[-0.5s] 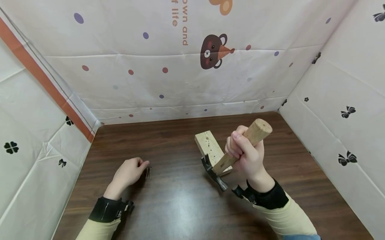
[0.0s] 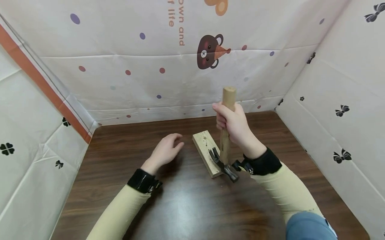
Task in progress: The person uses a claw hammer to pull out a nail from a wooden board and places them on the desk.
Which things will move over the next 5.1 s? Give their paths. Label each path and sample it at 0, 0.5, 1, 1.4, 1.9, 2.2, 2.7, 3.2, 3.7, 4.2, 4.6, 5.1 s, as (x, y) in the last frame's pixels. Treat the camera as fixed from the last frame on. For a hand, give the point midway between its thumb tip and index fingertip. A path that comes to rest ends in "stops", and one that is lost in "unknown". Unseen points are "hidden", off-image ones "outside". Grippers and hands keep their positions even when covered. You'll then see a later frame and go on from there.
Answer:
claw hammer with wooden handle: (226, 140) (216, 130) (209, 126) (207, 123) (206, 123) (205, 122) (209, 125) (213, 130) (219, 132) (223, 135) (224, 136) (228, 138)
left hand: (183, 140) (200, 131) (204, 132) (206, 133) stops
right hand: (219, 110) (206, 98) (195, 96) (193, 94) (192, 94) (192, 94) (198, 94) (203, 101) (213, 104) (222, 110) (227, 111) (234, 117)

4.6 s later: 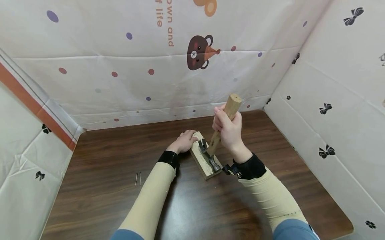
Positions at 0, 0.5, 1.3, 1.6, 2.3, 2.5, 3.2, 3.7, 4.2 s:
claw hammer with wooden handle: (217, 137) (221, 139) (227, 146) (227, 147) (221, 152) (220, 152) stops
thin steel nail: hidden (204, 141) (208, 142) (207, 142) (196, 146) (195, 146) (191, 147) (191, 147) (181, 145)
left hand: (198, 135) (198, 135) (198, 134) (198, 133) (194, 148) (193, 150) (191, 152) (192, 150) (181, 145)
right hand: (219, 112) (227, 118) (236, 130) (236, 131) (234, 134) (233, 134) (229, 135) stops

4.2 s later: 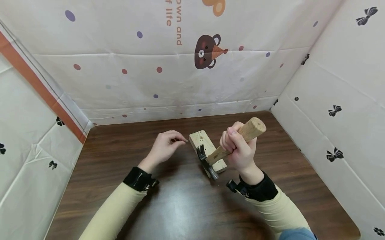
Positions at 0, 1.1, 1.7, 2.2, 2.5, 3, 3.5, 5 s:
claw hammer with wooden handle: (223, 151) (223, 152) (224, 153) (224, 153) (225, 154) (230, 151) (258, 150) (251, 145)
thin steel nail: (186, 142) (133, 166) (138, 171) (139, 171) (139, 172) (138, 173) stops
left hand: (186, 143) (132, 171) (135, 177) (136, 177) (136, 177) (136, 176) (135, 175) (130, 166)
right hand: (232, 134) (231, 133) (232, 134) (232, 134) (233, 135) (238, 128) (269, 114) (241, 112)

